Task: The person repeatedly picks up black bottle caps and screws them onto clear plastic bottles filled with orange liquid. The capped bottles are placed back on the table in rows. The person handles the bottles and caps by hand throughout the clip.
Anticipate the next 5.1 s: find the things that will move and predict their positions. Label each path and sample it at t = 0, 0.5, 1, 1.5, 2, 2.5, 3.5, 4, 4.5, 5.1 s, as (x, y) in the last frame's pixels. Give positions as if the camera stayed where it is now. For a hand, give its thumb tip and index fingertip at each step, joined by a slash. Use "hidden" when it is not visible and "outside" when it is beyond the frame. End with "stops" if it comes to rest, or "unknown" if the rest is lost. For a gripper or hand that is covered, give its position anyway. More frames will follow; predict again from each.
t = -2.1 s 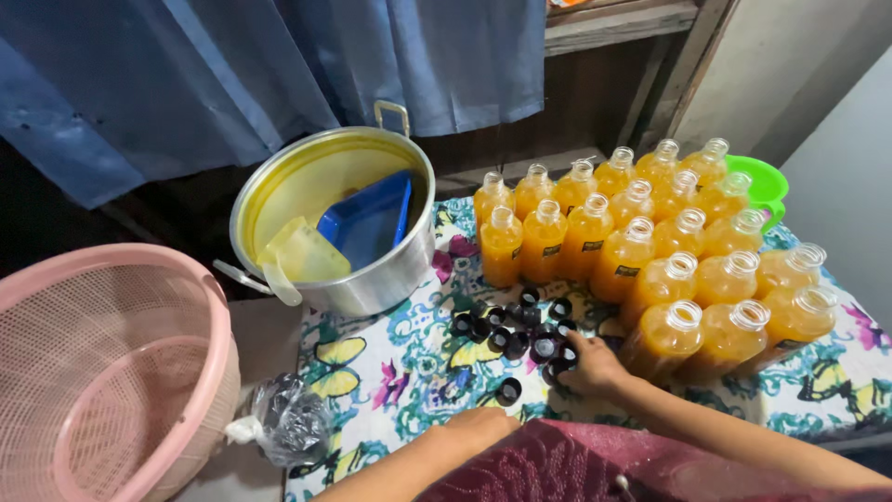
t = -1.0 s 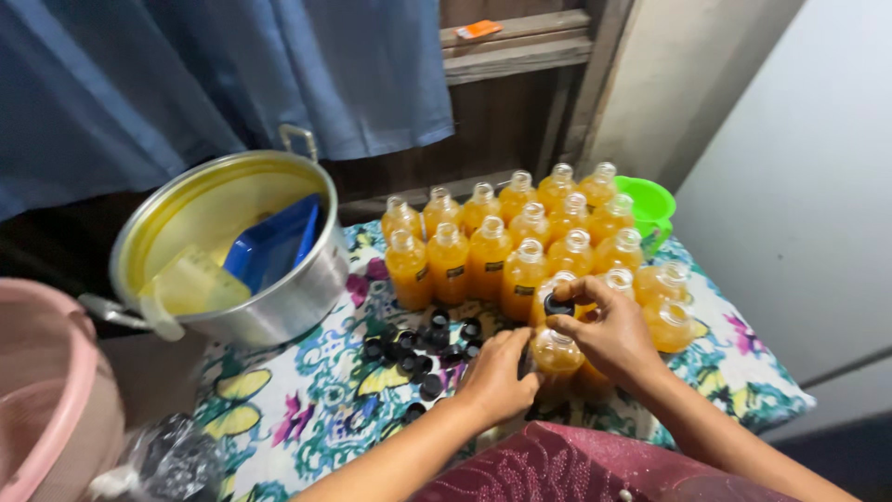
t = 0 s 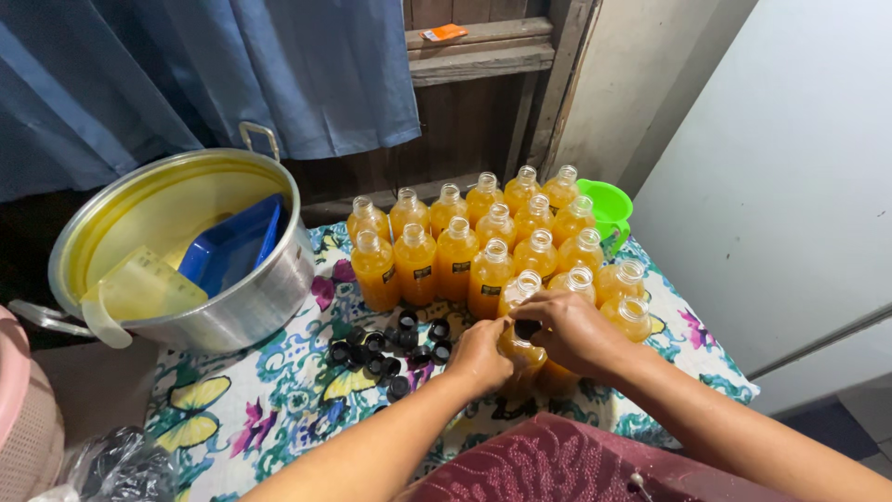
clear plastic bottle of orange liquid: (521, 358) (515, 356) (447, 373) (453, 372) (449, 370) (451, 364) (459, 361) stops
black bottle cap: (527, 326) (516, 330) (446, 342) (452, 341) (449, 346) (451, 340) (462, 321) (456, 342) stops
left hand: (517, 360)/(509, 321) (535, 368)/(513, 321) (466, 376)/(447, 343) (472, 377)/(447, 340) (471, 381)/(449, 346) (470, 377)/(447, 342) stops
right hand: (531, 339)/(512, 315) (517, 345)/(497, 324) (447, 363)/(424, 336) (453, 351)/(431, 332) (451, 354)/(432, 341) (442, 350)/(434, 335) (468, 332)/(433, 320) (446, 356)/(421, 341) (443, 360)/(434, 342) (440, 358)/(423, 342)

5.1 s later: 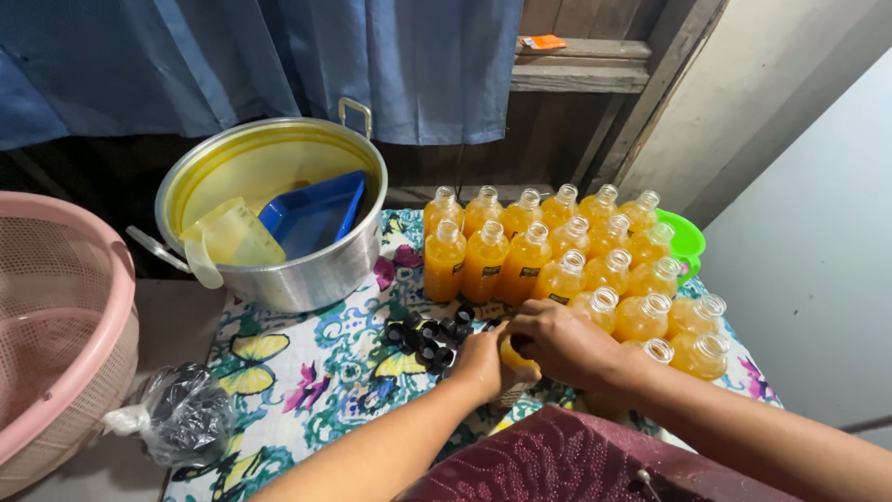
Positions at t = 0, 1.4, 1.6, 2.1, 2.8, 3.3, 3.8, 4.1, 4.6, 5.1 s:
clear plastic bottle of orange liquid: (516, 365) (507, 369) (506, 368) (506, 368) (506, 368) (506, 368) (493, 371) (494, 350) (442, 312) (456, 310)
black bottle cap: (521, 343) (520, 340) (524, 342) (524, 342) (524, 342) (517, 344) (510, 346) (503, 319) (446, 282) (461, 277)
pile of black bottle caps: (429, 339) (444, 337) (446, 336) (459, 335) (427, 355) (404, 385) (379, 370) (386, 369) (385, 372) (397, 370)
left hand: (538, 378)/(519, 335) (454, 368)/(448, 338) (453, 374)/(441, 333) (452, 361)/(441, 305) (404, 385)/(397, 328) (381, 416)/(377, 348) (439, 411)/(467, 361) (436, 423)/(462, 376) (439, 409)/(443, 391) (427, 434)/(447, 396)
right hand: (519, 353)/(503, 335) (517, 370)/(506, 316) (500, 308)/(506, 288) (496, 347)/(481, 309) (461, 361)/(422, 333) (422, 386)/(398, 339) (507, 381)/(485, 333) (496, 328)/(493, 309) (441, 298)/(433, 267) (468, 399)/(462, 358)

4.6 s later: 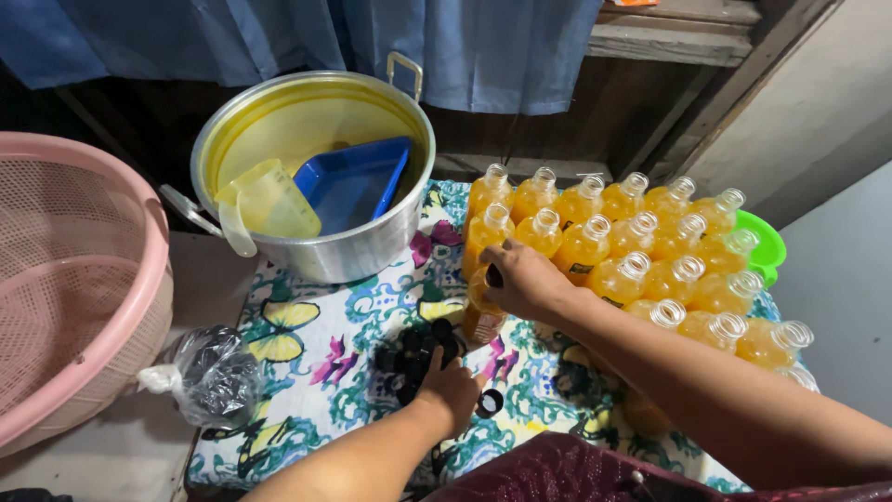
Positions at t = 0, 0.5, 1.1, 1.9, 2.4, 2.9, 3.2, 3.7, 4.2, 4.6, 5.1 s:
clear plastic bottle of orange liquid: (661, 416) (661, 416) (661, 416) (727, 396) (727, 404) (719, 408) (715, 402) (706, 407) (691, 408) (608, 384) (524, 355)
black bottle cap: (495, 275) (514, 273) stops
black bottle cap: (489, 403) (503, 401) (545, 385) (748, 367) (741, 371) (739, 375) (743, 372) (739, 377) (712, 378) (626, 347) (539, 325)
pile of black bottle caps: (418, 357) (430, 357) (423, 356) (422, 374) (422, 374) (422, 374) (422, 374) (422, 374) (422, 374) (422, 374) (437, 366)
left hand: (471, 404)/(476, 384) (456, 428)/(480, 391) (445, 406)/(454, 378) (734, 406)/(720, 350) (757, 410)/(722, 366) (740, 405)/(724, 358) (715, 398)/(723, 356) (742, 413)/(716, 363) (678, 416)/(675, 360) (526, 404)/(517, 365) (464, 406)/(440, 344)
right hand: (488, 293)/(481, 258) (505, 402)/(502, 358) (541, 399)/(539, 367) (764, 392)/(756, 353) (770, 397)/(748, 360) (755, 398)/(761, 375) (753, 406)/(776, 362) (760, 405)/(753, 377) (728, 410)/(717, 372) (633, 376)/(626, 339) (530, 345)/(537, 310)

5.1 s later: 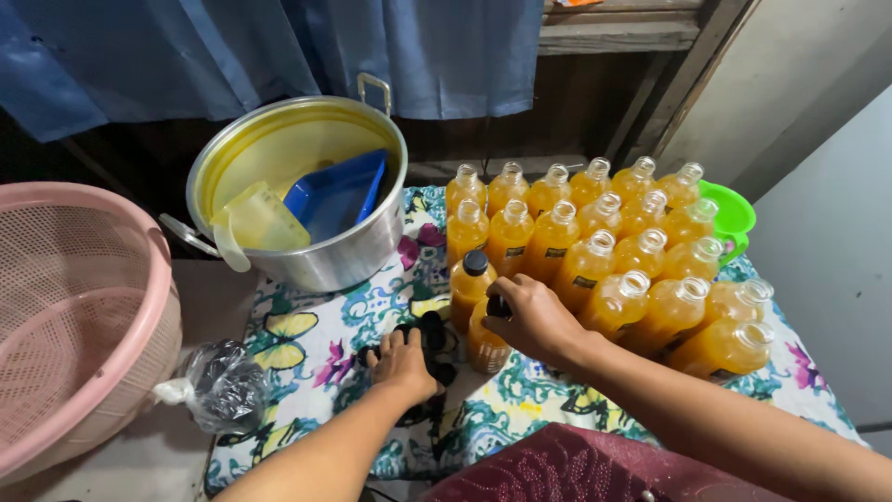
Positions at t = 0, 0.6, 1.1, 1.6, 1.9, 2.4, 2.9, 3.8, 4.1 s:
clear plastic bottle of orange liquid: (470, 290) (470, 290) (470, 290) (470, 290) (470, 290) (470, 290) (470, 290) (479, 282) (443, 279)
clear plastic bottle of orange liquid: (489, 336) (487, 329) (487, 329) (487, 329) (487, 329) (487, 329) (487, 329) (491, 330) (474, 316)
black bottle cap: (475, 262) (475, 262) (475, 262) (475, 262) (475, 262) (475, 262) (475, 262) (480, 259) (436, 252)
black bottle cap: (498, 305) (498, 307) (498, 307) (498, 307) (498, 307) (498, 307) (498, 307) (499, 303) (472, 283)
black bottle cap: hidden hidden hidden hidden hidden hidden (426, 362) (520, 348) (497, 331)
pile of black bottle caps: (415, 357) (401, 366) (403, 373) (348, 358) (320, 362) (310, 354) stops
left hand: (441, 390)/(415, 336) (391, 425)/(375, 325) (393, 420)/(384, 331) (340, 392)/(329, 341) (319, 392)/(296, 339) (369, 417)/(381, 396) (347, 408)/(365, 373) (485, 274)/(484, 245) (442, 262)/(437, 242)
right hand: (486, 322)/(490, 290) (425, 402)/(389, 311) (432, 411)/(396, 328) (363, 397)/(345, 332) (342, 351)/(336, 318) (409, 358)/(394, 337) (430, 399)/(419, 369) (483, 363)/(511, 307) (471, 337)/(490, 296)

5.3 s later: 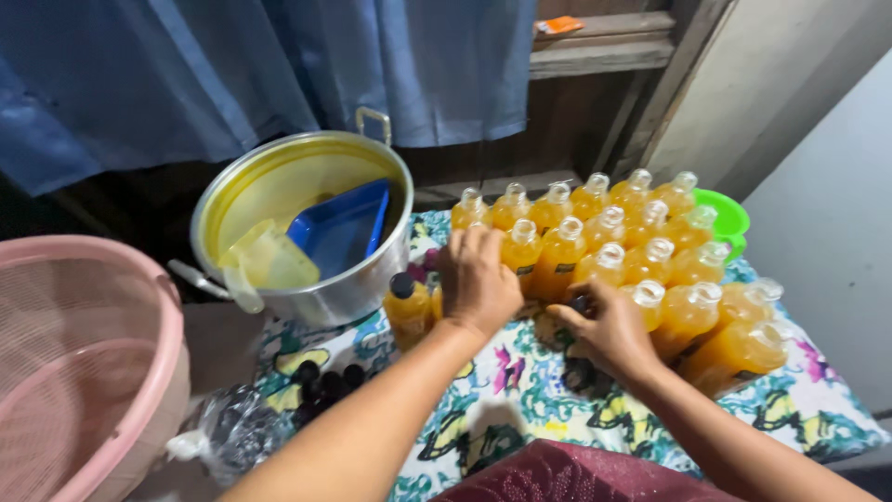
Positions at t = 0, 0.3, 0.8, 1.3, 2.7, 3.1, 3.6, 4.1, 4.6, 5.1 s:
clear plastic bottle of orange liquid: (442, 305) (461, 312) stops
clear plastic bottle of orange liquid: (596, 275) (596, 275) (611, 276) (595, 283) (557, 330) stops
black bottle cap: (581, 304) (667, 269) (628, 241) (620, 251) (571, 300) (568, 305) (566, 304) (571, 303) (569, 301) (573, 308)
left hand: (501, 266)/(501, 241) (605, 315)/(601, 282) (613, 302)/(598, 268) (594, 294)/(580, 270) (561, 337)/(547, 298) (569, 339)/(549, 307) (568, 339)/(549, 306) (569, 338)/(550, 300) (570, 339)/(550, 298) (570, 338)/(556, 306)
right hand: (557, 314)/(575, 296) (639, 284)/(662, 255) (614, 261)/(615, 229) (612, 265)/(608, 241) (567, 321)/(553, 280) (571, 321)/(551, 295) (562, 315)/(555, 291) (569, 320)/(559, 294) (565, 315)/(565, 299) (580, 318)/(550, 306)

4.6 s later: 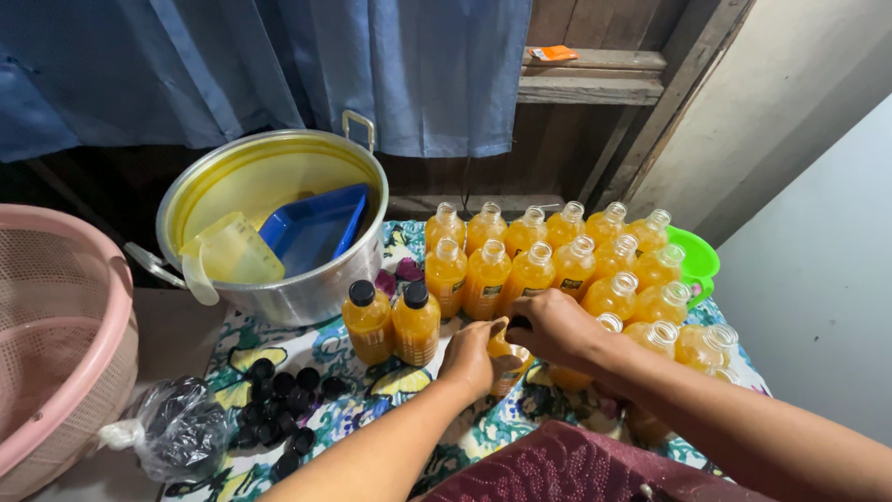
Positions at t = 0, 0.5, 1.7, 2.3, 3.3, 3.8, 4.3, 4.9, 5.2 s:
clear plastic bottle of orange liquid: (506, 360) (507, 359) (507, 357) (457, 324) (457, 315) stops
clear plastic bottle of orange liquid: (584, 356) (584, 356) (584, 356) (584, 356) (584, 356) (584, 356) (581, 354) (595, 315) (585, 322)
black bottle cap: (519, 325) (519, 332) (515, 333) (465, 293) stops
black bottle cap: hidden hidden hidden (388, 402) (461, 376) (505, 360) (558, 314) (667, 219) (645, 240)
left hand: (518, 364)/(504, 320) (517, 362)/(508, 328) (514, 367)/(504, 329) (398, 416)/(386, 394) (320, 428)/(326, 424) (517, 356)/(509, 343) (532, 355)/(525, 351) (582, 359)/(581, 283) (629, 355)/(589, 280)
right hand: (513, 339)/(516, 323) (526, 343)/(498, 328) (511, 352)/(504, 321) (466, 311)/(455, 281) (455, 403)/(453, 377) (515, 369)/(511, 341) (581, 341)/(591, 311) (597, 257)/(617, 233) (582, 279)/(584, 231)

